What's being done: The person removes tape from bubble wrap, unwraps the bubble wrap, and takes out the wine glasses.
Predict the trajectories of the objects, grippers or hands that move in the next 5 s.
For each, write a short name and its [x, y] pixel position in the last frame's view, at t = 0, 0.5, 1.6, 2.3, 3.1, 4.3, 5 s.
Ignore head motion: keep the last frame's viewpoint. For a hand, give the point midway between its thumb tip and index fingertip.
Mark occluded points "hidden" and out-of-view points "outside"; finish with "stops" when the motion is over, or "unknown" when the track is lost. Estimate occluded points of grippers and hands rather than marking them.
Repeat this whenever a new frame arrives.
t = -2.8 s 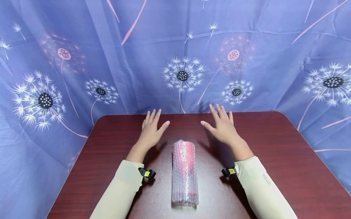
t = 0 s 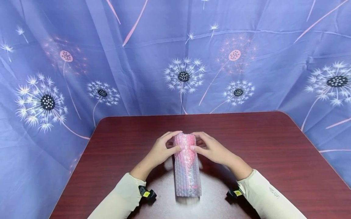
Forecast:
bubble-wrapped pink wine glass: [187, 165] [187, 159] [185, 155] stops
left hand: [184, 139] [178, 131] [181, 135] stops
right hand: [192, 142] [195, 136] [199, 133] [199, 134] [200, 132] [202, 131] [203, 132]

